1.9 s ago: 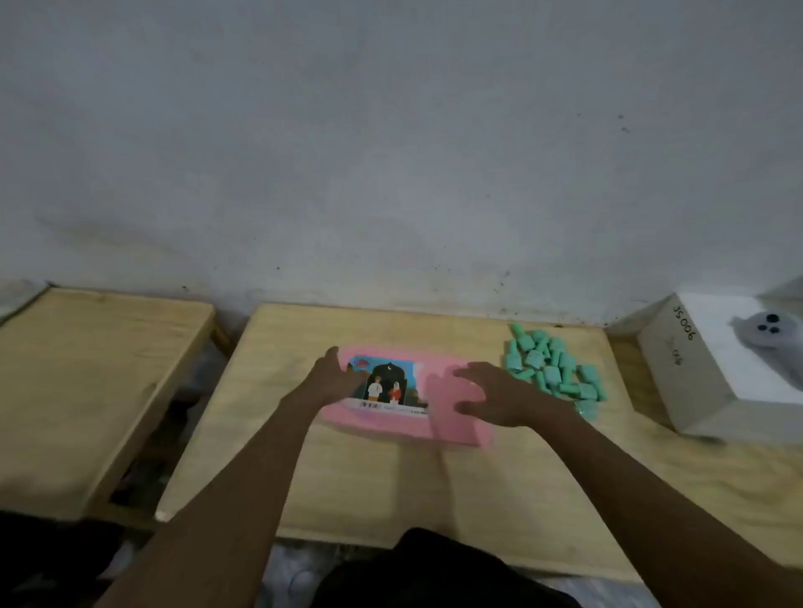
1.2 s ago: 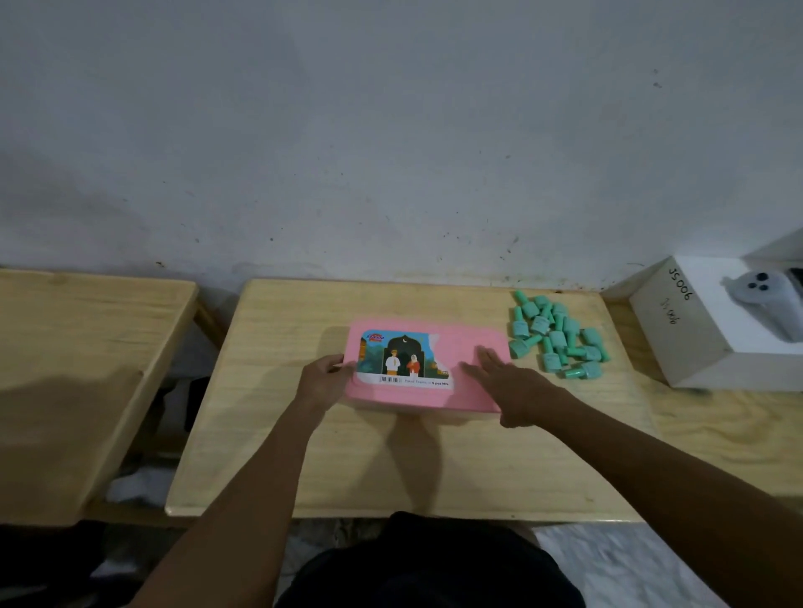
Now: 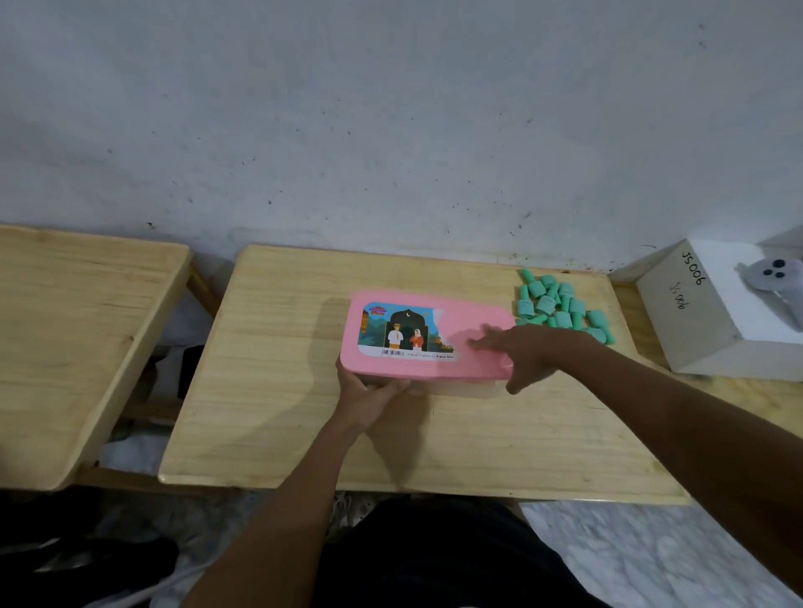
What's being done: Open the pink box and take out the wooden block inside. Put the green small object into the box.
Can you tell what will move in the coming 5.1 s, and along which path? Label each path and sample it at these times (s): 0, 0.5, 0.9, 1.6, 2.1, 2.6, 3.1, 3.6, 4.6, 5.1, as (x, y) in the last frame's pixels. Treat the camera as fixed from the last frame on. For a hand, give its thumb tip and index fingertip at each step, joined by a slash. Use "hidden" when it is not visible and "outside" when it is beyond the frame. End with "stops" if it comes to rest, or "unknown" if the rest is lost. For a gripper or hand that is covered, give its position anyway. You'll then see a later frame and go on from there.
pink box lid with picture label: (429, 336) (434, 317) (437, 285) (327, 296) (290, 351) (294, 359) stops
small green bottle: (524, 302) (524, 302) (524, 302) (524, 302) (524, 302) (524, 302) (524, 302) (524, 302) (513, 294) (482, 281)
small green bottle: (529, 325) (529, 325) (529, 325) (529, 325) (529, 325) (529, 325) (529, 325) (529, 325) (528, 327) (551, 308)
left hand: (412, 385)/(364, 349) (411, 382)/(358, 352) (408, 382)/(359, 352) (304, 302)/(296, 288) (252, 338)/(243, 328) (350, 333)/(348, 329) (356, 329)/(348, 321) (499, 292)/(499, 296) (517, 284)/(511, 288) (484, 273)/(477, 274)
right hand: (511, 389)/(468, 336) (520, 344)/(484, 323) (495, 278)/(487, 268) (337, 382)/(324, 336) (413, 354)/(425, 348) (416, 357)/(411, 350) (506, 357)/(509, 332) (561, 363)/(555, 361) (525, 310)/(531, 330) (558, 305)/(562, 307)

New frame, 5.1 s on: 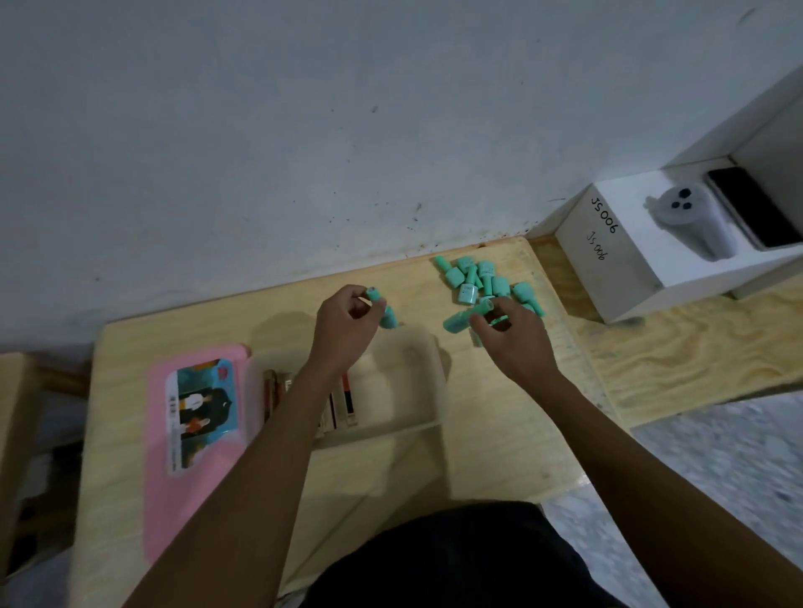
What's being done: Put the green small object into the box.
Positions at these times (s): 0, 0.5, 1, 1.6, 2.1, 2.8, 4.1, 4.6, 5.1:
small green bottle: (383, 308) (379, 345) (387, 347) stops
small green bottle: (465, 317) (413, 346) stops
small green bottle: (483, 327) (483, 327) (483, 327) (483, 327) (483, 327) (483, 327) (486, 320) (495, 320) (416, 326)
small green bottle: (522, 335) (522, 335) (522, 335) (522, 335) (522, 335) (522, 335) (520, 346) (537, 329) (463, 339)
left hand: (382, 298)/(377, 299) (382, 340)/(372, 342) (393, 350)/(385, 351) (395, 347)/(387, 349) (392, 345)/(386, 340) (390, 341)/(378, 332) (494, 321)/(487, 331) (497, 315)/(490, 317) (419, 320)/(413, 317)
right hand: (472, 314)/(477, 312) (416, 346)/(425, 334) (415, 348)/(424, 341) (411, 346)/(423, 340) (411, 343)/(422, 335) (434, 340)/(439, 333) (524, 339)/(522, 337) (556, 315)/(549, 317) (470, 325)/(474, 324)

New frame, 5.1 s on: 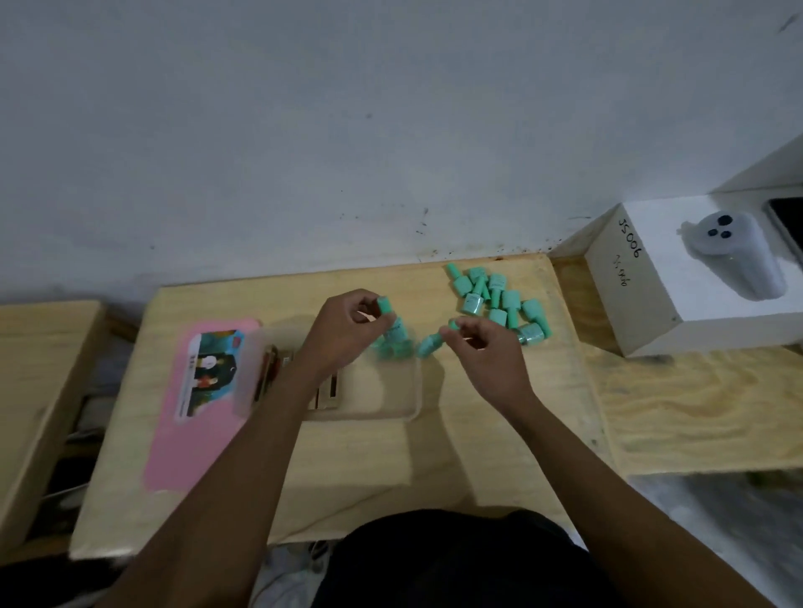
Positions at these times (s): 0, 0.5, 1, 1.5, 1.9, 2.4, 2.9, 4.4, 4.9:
small green bottle: (391, 320) (372, 353) (379, 350) stops
small green bottle: (435, 340) (403, 356) stops
small green bottle: (474, 300) (474, 300) (474, 300) (474, 300) (474, 300) (474, 300) (474, 291) (365, 353) (368, 369)
small green bottle: (528, 333) (528, 333) (528, 333) (528, 333) (528, 333) (512, 340) (519, 330) (405, 358) (395, 363)
left hand: (394, 314)/(390, 311) (375, 352)/(366, 347) (382, 357)/(377, 346) (382, 354)/(376, 343) (383, 345)/(374, 336) (486, 298)/(473, 284) (481, 296)/(469, 289) (367, 344)/(360, 340) (370, 369)/(367, 364)
right hand: (444, 327)/(448, 326) (401, 353)/(411, 345) (399, 352)/(410, 347) (398, 349)/(408, 342) (441, 351)/(444, 337) (526, 347)/(516, 331) (517, 331)/(522, 333) (405, 351)/(414, 343) (395, 361)/(405, 353)

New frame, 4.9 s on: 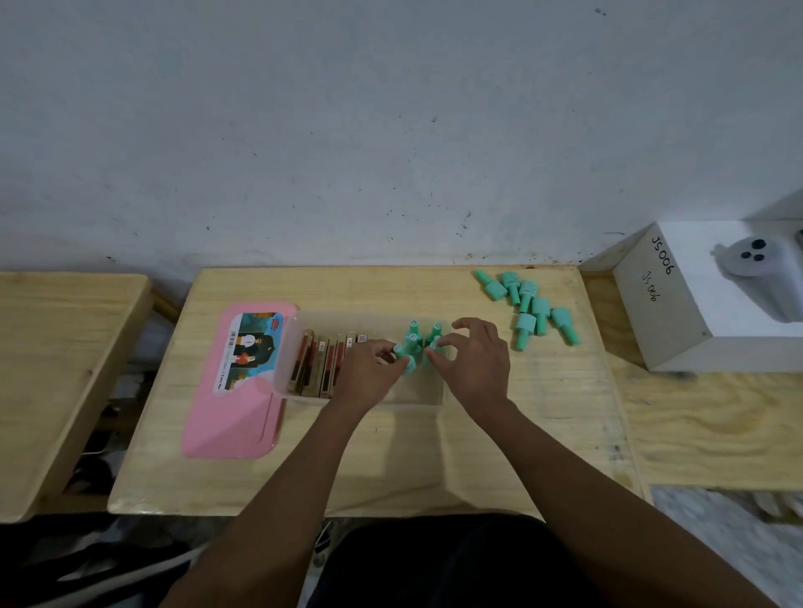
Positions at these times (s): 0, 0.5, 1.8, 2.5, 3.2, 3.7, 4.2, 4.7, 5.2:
small green bottle: (524, 328) (524, 328) (524, 328) (524, 328) (524, 315) (466, 301) (406, 329) (407, 365) (412, 367)
small green bottle: (565, 323) (565, 323) (565, 323) (565, 323) (566, 320) (514, 320) (436, 368) stops
left hand: (408, 357)/(404, 353) (415, 357)/(412, 352) (438, 316)/(436, 317) (531, 350)/(514, 336) (520, 308)/(516, 311) (464, 283)/(462, 290) (411, 314)/(404, 319) (412, 362)/(403, 360) (420, 368)/(410, 362)
right hand: (431, 353)/(440, 345) (438, 359)/(446, 351) (504, 330)/(505, 323) (563, 340)/(574, 333) (592, 323)/(581, 332) (543, 311)/(533, 326) (436, 353)/(449, 357) (430, 361)/(442, 364) (430, 361)/(436, 353)

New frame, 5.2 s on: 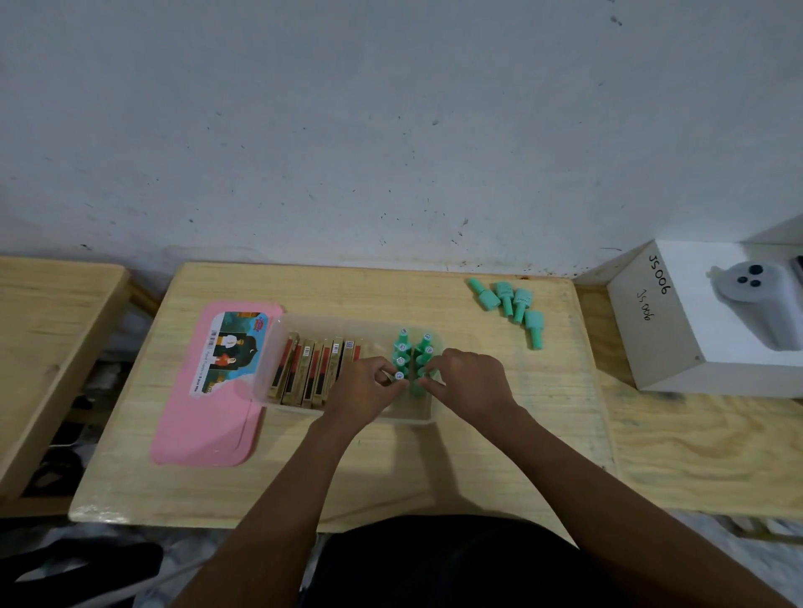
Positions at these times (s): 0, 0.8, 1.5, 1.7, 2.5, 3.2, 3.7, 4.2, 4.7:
small green bottle: (484, 296) (484, 296) (484, 296) (484, 296) (484, 296) (483, 298) (486, 295) (447, 295) (397, 323)
small green bottle: (534, 326) (534, 326) (534, 326) (534, 326) (534, 326) (534, 323) (554, 329) (538, 314) (472, 341)
left hand: (408, 380)/(398, 373) (403, 358)/(400, 360) (407, 379)/(403, 367) (407, 377)/(402, 365) (496, 285)/(490, 307) (491, 283)/(467, 296) (485, 284)/(480, 290) (460, 269)/(464, 282) (411, 300)/(408, 312)
right hand: (418, 373)/(425, 365) (426, 356)/(426, 350) (422, 372)/(421, 363) (425, 372)/(424, 365) (547, 343)/(546, 341) (529, 329)/(546, 327) (560, 327)/(564, 329) (552, 311)/(549, 308) (493, 332)/(493, 326)

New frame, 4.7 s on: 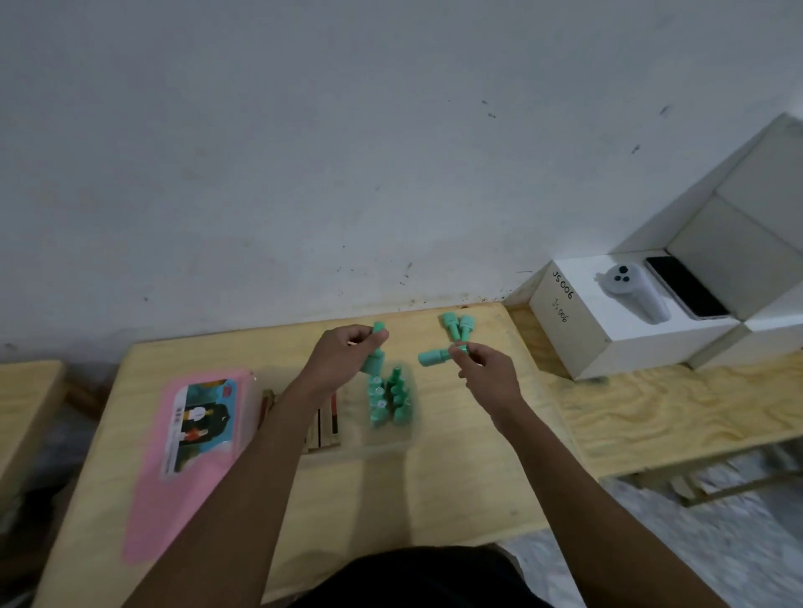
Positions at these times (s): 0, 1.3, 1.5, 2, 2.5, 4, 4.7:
small green bottle: (375, 351) (377, 426) (379, 426) (379, 424) (382, 422) hidden (383, 436)
small green bottle: (440, 356) (400, 424) (400, 423) (402, 423) (402, 423) hidden (402, 431)
left hand: (385, 328)/(383, 340) (378, 409)/(371, 426) (381, 414)/(375, 424) (387, 423)/(378, 412) (391, 425)/(386, 415) (454, 321)/(447, 327) (445, 326)/(437, 330)
right hand: (455, 344)/(454, 341) (404, 412)/(411, 406) (405, 412)/(411, 407) (406, 415)/(410, 408) (406, 411)/(410, 406) (474, 333)/(472, 335) (475, 336)/(476, 338)

